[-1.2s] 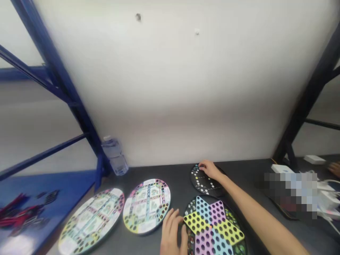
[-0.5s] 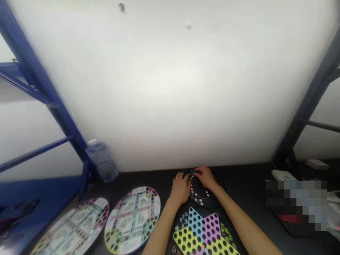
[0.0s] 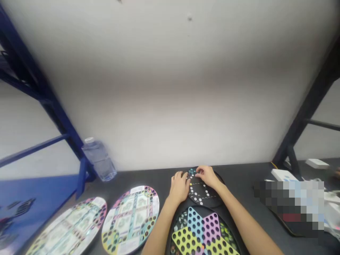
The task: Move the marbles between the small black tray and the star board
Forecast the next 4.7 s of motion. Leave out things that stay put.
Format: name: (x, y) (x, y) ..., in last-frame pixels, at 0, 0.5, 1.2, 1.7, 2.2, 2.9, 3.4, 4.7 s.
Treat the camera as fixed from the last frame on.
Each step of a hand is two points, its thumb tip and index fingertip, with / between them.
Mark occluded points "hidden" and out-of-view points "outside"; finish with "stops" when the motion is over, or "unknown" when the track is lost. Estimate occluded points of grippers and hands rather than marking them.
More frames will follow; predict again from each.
star-shaped Chinese checkers board: (204, 243) (204, 243) (204, 243) (204, 243) (204, 243) (204, 243) (205, 247) (206, 251)
left hand: (189, 179)/(189, 173) (183, 180)/(186, 178) (183, 180)/(186, 179) (184, 181)/(186, 179) (184, 181)/(186, 179) (188, 202)/(191, 196) outside/(178, 246) outside
right hand: (197, 175)/(197, 173) (200, 176)/(197, 175) (193, 176)/(194, 175) (191, 172)/(188, 170) (192, 176)/(187, 171) (226, 210)/(222, 207) (236, 236)/(230, 235) (223, 221)/(219, 222)

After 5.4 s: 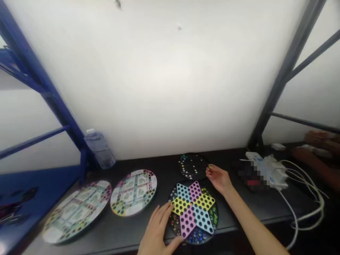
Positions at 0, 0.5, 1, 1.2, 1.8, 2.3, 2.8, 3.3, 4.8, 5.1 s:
right hand: (212, 169)/(210, 169) (202, 170)/(207, 176) (207, 190)/(206, 191) (206, 189)/(206, 188) (204, 174)/(209, 179) (204, 188)/(202, 188) (214, 168)/(213, 176) (208, 189)/(206, 191) (205, 190)/(204, 187) (205, 191)/(203, 189)

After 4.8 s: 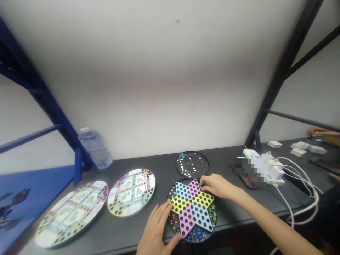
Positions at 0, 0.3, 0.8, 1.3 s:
right hand: (204, 188)/(202, 185) (204, 189)/(201, 187) (212, 164)/(212, 170) (201, 183)/(199, 181)

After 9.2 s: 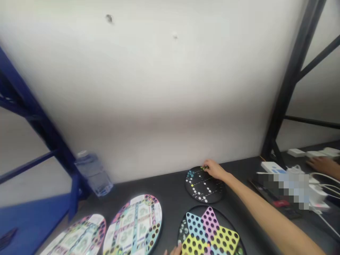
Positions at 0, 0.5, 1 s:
right hand: (206, 169)/(203, 169) (215, 170)/(211, 168) (234, 227)/(227, 224)

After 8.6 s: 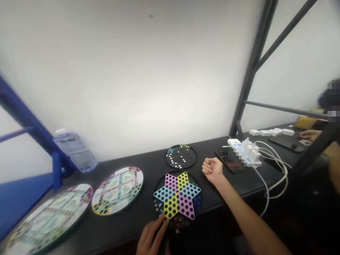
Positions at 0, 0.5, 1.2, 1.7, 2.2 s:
right hand: (209, 158)/(211, 163) (193, 171)/(194, 175) (197, 185)/(194, 186) (200, 156)/(198, 158) (192, 162)/(196, 171)

